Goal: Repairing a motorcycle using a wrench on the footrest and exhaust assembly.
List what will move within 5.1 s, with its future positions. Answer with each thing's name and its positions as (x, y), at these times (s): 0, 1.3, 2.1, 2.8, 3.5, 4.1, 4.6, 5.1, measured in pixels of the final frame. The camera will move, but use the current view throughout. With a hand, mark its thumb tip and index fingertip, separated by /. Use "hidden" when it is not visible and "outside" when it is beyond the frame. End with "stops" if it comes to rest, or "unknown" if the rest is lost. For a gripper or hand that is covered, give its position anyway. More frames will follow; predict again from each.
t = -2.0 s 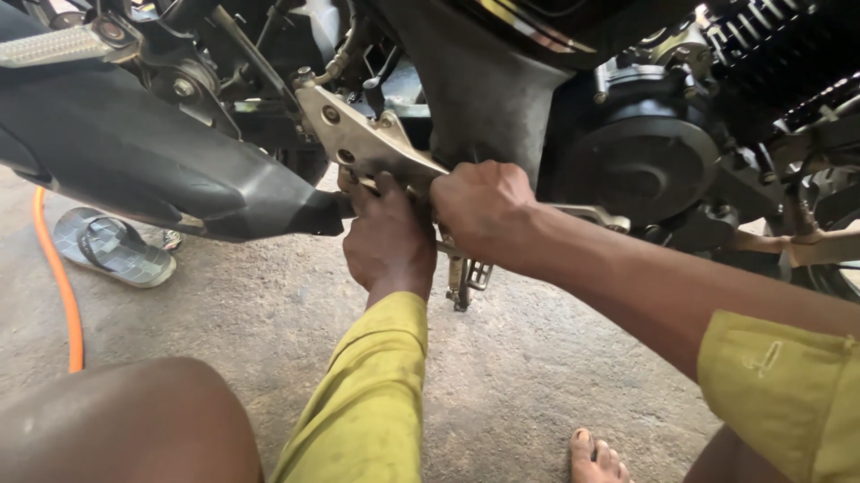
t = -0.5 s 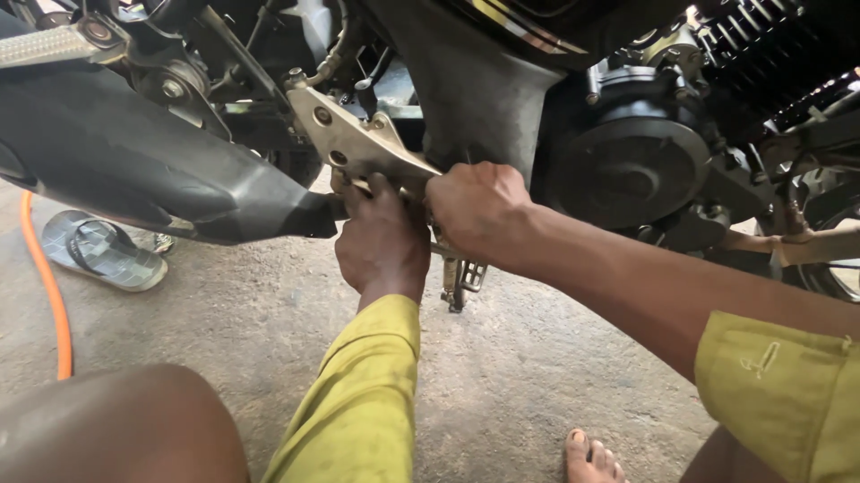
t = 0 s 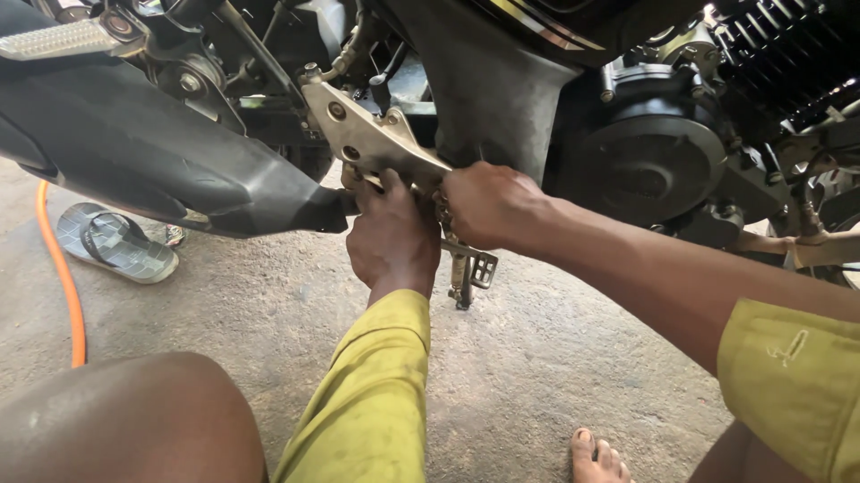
silver metal wrench: hidden (576, 303) (566, 295) (577, 292) (541, 279) (514, 269) (519, 272) (557, 275)

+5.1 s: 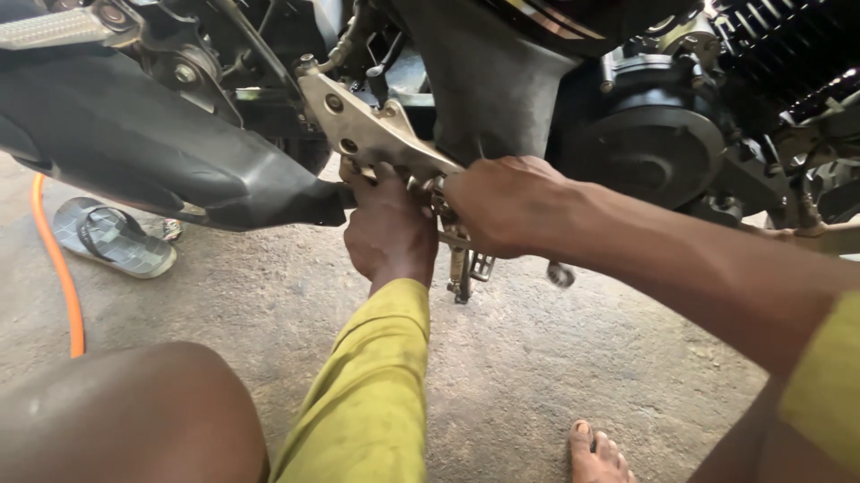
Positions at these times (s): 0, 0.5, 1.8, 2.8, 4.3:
silver metal wrench: (556, 271) (499, 158) (483, 168) (489, 172) (487, 194)
right hand: (474, 221)/(476, 216) (557, 131)/(557, 118) (530, 153)/(505, 147) (515, 187)/(526, 163) (519, 236)/(542, 220)

